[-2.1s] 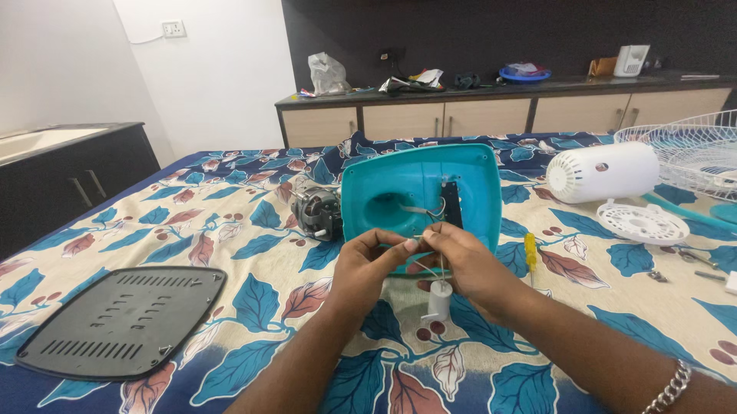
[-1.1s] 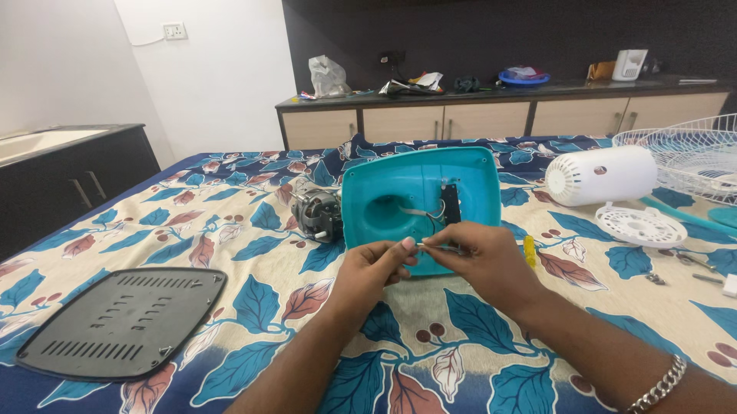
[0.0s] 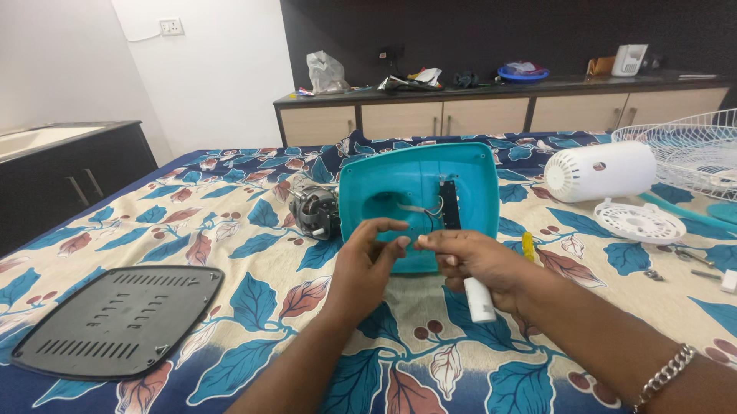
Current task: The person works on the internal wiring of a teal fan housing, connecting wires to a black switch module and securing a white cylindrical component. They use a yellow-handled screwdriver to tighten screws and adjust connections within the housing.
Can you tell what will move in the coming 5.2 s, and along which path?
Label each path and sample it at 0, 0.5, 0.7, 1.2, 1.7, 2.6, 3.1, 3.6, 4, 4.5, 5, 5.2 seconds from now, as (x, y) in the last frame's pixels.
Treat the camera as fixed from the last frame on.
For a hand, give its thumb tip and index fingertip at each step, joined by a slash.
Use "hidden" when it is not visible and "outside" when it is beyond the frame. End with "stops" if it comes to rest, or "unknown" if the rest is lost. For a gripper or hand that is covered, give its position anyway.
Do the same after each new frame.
left hand: (403, 245)/(402, 231) (406, 248)/(413, 252) (406, 248)/(413, 254) (408, 250)/(408, 253) (401, 240)/(402, 233) (408, 243)/(407, 237) (403, 242)/(405, 242) (408, 246)/(408, 247) (410, 252)/(416, 246) (403, 248)/(408, 249) (401, 245)/(406, 244) (397, 237)/(406, 237)
right hand: (431, 239)/(424, 251) (423, 254)/(421, 249) (426, 255)/(426, 245) (423, 248)/(418, 249) (435, 237)/(428, 244) (432, 240)/(429, 249) (424, 244)/(421, 248) (422, 246)/(420, 250) (419, 244)/(416, 250) (424, 239)/(423, 249) (438, 223)/(434, 233) (424, 233)/(422, 247)

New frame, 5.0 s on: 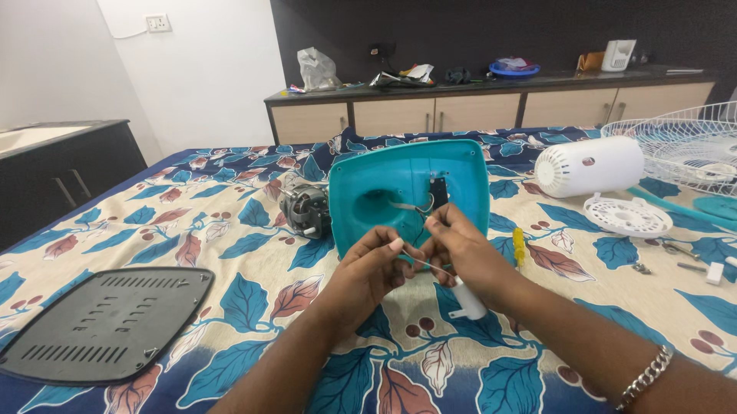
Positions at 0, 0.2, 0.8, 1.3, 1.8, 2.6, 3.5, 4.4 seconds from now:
white cylindrical capacitor: (469, 300) (465, 308) (546, 248) (575, 263) (578, 263) (585, 263) stops
black switch module: (439, 195) (439, 195) (439, 195) (439, 195) (439, 195) (439, 195) (443, 201) (438, 226)
left hand: (395, 242)/(400, 241) (391, 234)/(399, 234) (389, 244)/(379, 240) (344, 240)/(341, 210) (365, 249)/(391, 226) (423, 244)/(425, 236) (421, 241)/(422, 231) (417, 238)/(419, 225)
right hand: (431, 219)/(427, 230) (417, 229)/(416, 244) (502, 182)/(489, 192) (537, 225)/(535, 218) (468, 207)/(488, 187) (442, 240)/(463, 213) (431, 228)/(456, 212) (438, 250)/(468, 216)

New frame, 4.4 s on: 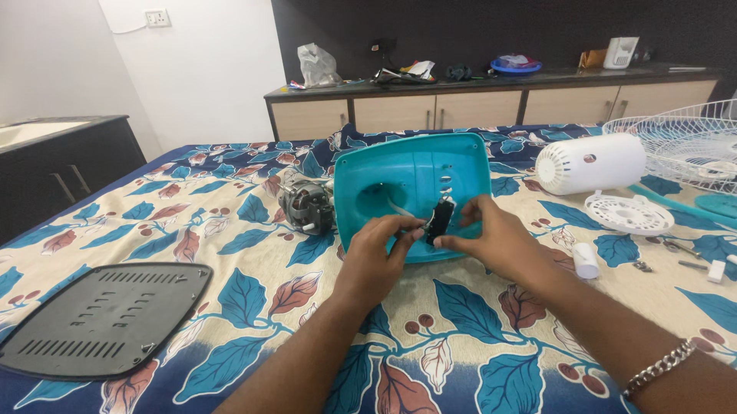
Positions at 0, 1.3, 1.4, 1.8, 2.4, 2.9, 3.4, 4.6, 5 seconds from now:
left hand: (418, 235)/(419, 222) (398, 222)/(399, 220) (401, 227)/(401, 225) (402, 225)/(402, 215) (401, 226)/(408, 230) (414, 237)/(428, 222) (417, 225)/(425, 199) (421, 219)/(416, 214) (423, 228)/(427, 216)
right hand: (438, 247)/(468, 214) (446, 245)/(464, 249) (437, 248)/(466, 229) (433, 239)/(466, 217) (448, 222)/(464, 215) (452, 214)/(466, 208) (429, 228)/(456, 207) (451, 213)/(439, 205) (457, 205)/(445, 217)

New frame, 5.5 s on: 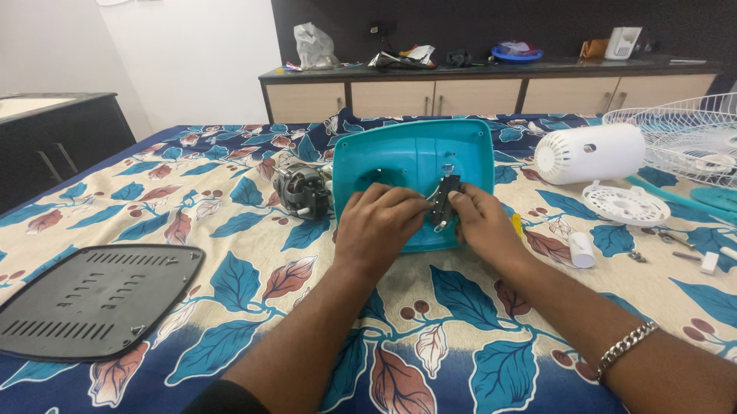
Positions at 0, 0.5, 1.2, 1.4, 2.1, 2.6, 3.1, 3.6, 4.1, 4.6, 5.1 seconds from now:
black switch module: (443, 200) (443, 195) (449, 197) (447, 217) (429, 237) stops
small metal scissors: hidden hidden hidden hidden hidden hidden hidden hidden hidden (501, 174) (421, 203)
left hand: (422, 213)/(424, 207) (421, 212)/(420, 206) (420, 211)/(417, 201) (430, 215)/(425, 204) (434, 211)/(431, 203) (427, 216)/(425, 207) (426, 214)/(424, 206) (424, 214)/(422, 206) (423, 215)/(421, 207) (420, 208)/(418, 199) (396, 190)/(396, 188)
right hand: (452, 194)/(441, 199) (450, 188)/(450, 177) (449, 200)/(457, 176) (483, 199)/(494, 179) (732, 255)/outside (736, 267)/(736, 250) outside/(736, 235) outside unknown

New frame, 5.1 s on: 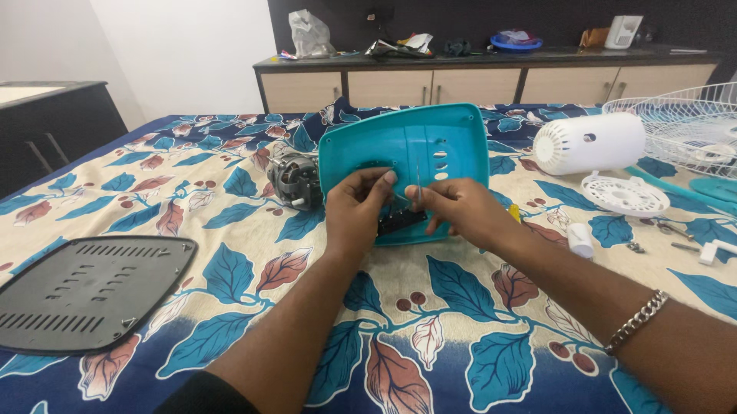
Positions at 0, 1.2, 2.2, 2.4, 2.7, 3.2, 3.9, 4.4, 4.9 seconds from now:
small metal scissors: (418, 190) (419, 206) (423, 202) (423, 194) (422, 196) (442, 187) (420, 202) stops
left hand: (392, 177)/(393, 175) (404, 188)/(405, 181) (406, 188)/(407, 185) (404, 185)/(405, 181) (406, 186)/(407, 179) (402, 186)/(398, 174) (402, 188)/(389, 173) stops
right hand: (414, 197)/(417, 213) (412, 223)/(432, 224) (415, 221)/(436, 221) (421, 214)/(441, 213) (418, 210)/(437, 222) (434, 194)/(440, 213) (410, 223)/(442, 230) stops

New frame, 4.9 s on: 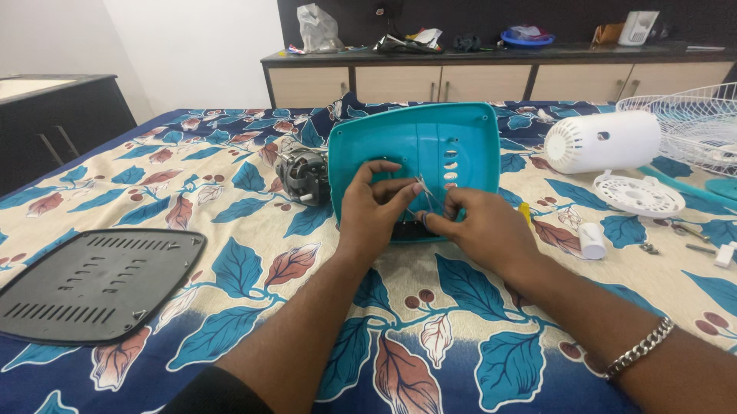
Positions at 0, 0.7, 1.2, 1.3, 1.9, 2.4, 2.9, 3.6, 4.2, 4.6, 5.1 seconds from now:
small metal scissors: (427, 198) (427, 199) (428, 194) (429, 196) (427, 196) (428, 195) (438, 186) (428, 195) stops
right hand: (423, 222)/(452, 228) (417, 223)/(453, 231) (418, 219)/(455, 231) (418, 219)/(454, 231) (418, 217)/(453, 231) (419, 220)/(452, 228) (428, 202)/(457, 224) (419, 221)/(456, 232) stops

